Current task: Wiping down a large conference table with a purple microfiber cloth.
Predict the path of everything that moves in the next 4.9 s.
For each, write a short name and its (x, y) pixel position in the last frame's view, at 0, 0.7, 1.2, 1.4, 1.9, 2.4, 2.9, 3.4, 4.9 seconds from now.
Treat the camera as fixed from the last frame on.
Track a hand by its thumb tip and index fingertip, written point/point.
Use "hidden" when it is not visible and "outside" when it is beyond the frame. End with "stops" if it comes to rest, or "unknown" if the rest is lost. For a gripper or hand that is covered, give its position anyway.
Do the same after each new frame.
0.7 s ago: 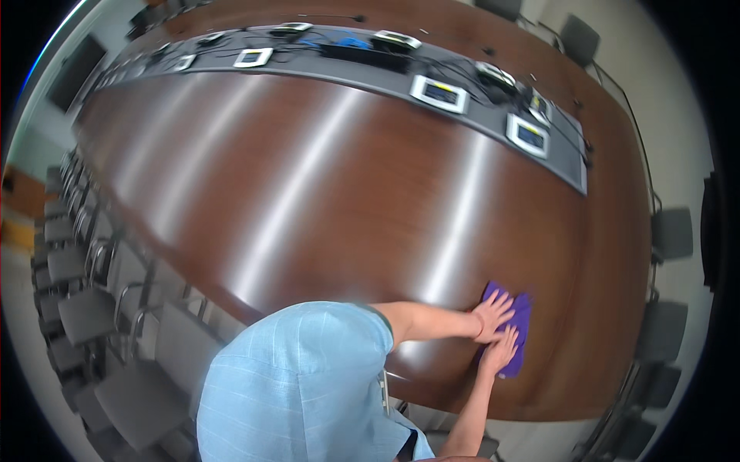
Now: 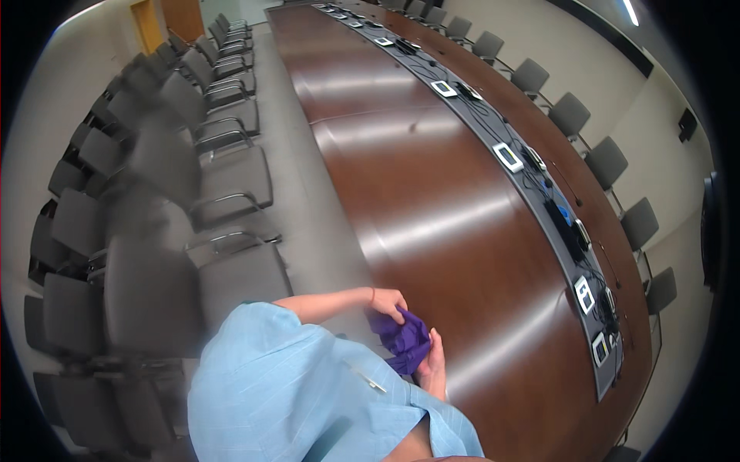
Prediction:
purple microfiber cloth: (405, 341) (328, 297) (302, 207) (298, 186) (254, 118) (258, 94) (258, 71) (249, 59) (242, 34)
left hand: (401, 325)/(404, 322) (306, 291)/(311, 288) (269, 186)/(281, 188) (271, 162)/(280, 163) (250, 108)/(257, 109) (252, 84)/(256, 86) (252, 62)/(255, 65) (246, 53)/(248, 55) (240, 31)/(241, 32)
right hand: (431, 331)/(417, 326) (332, 275)/(320, 274) (330, 187)/(315, 193) (330, 173)/(314, 183) (315, 131)/(312, 138) (336, 114)/(335, 121) (338, 84)/(338, 88) (318, 66)/(319, 70) (310, 35)/(310, 38)

